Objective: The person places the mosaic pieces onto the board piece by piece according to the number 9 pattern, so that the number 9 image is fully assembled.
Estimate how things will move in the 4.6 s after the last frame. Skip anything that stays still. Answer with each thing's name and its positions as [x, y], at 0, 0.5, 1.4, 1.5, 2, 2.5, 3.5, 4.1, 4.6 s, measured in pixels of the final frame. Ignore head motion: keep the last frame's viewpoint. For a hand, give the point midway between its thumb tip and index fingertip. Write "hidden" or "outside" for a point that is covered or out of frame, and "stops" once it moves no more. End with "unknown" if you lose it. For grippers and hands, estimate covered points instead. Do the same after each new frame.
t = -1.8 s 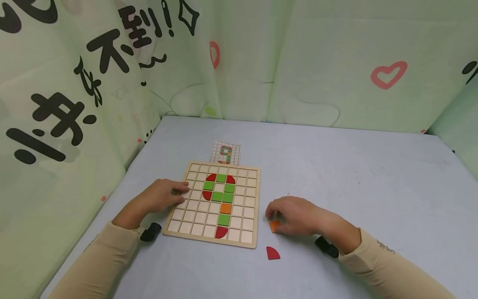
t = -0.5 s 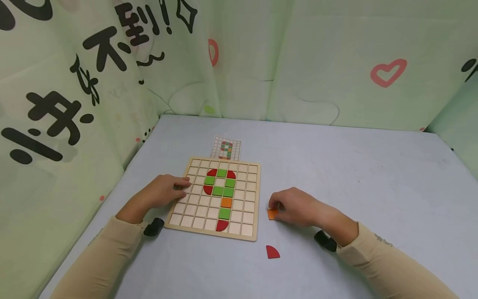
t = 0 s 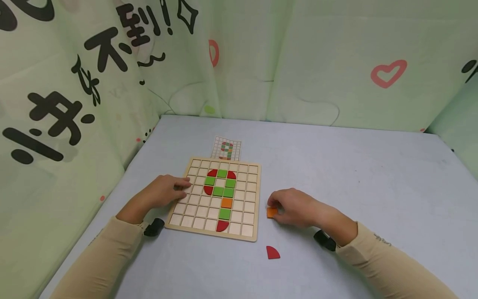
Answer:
orange square mosaic tile: [272, 213] [267, 207] [233, 207] [230, 208] [219, 212] [213, 215] [212, 222] stops
right hand: [278, 210] [272, 206] [238, 206] [235, 206] [224, 209] [220, 213] [220, 219] stops

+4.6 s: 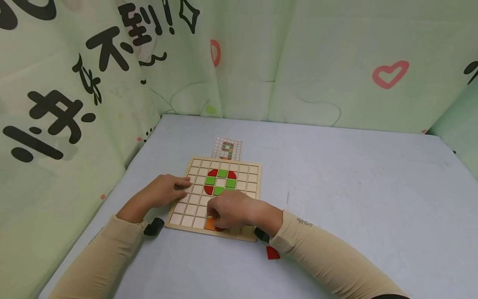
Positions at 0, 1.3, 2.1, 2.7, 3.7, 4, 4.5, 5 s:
red quarter-circle mosaic tile: [273, 253] [273, 253] [273, 253] [273, 253] [272, 247] [272, 235] [274, 219] [272, 207]
right hand: [220, 219] [224, 216] [246, 222] [260, 231] [262, 230] [265, 220] [271, 211] [272, 211]

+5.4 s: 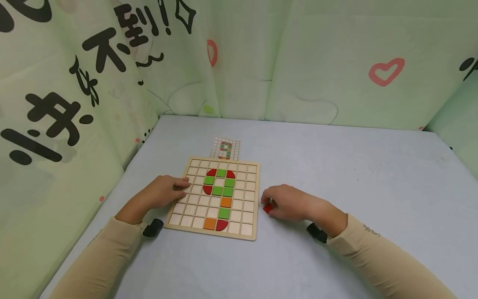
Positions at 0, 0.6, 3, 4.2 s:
red quarter-circle mosaic tile: [268, 208] [266, 208] [226, 203] [206, 209]
right hand: [272, 208] [271, 207] [230, 202] [210, 206]

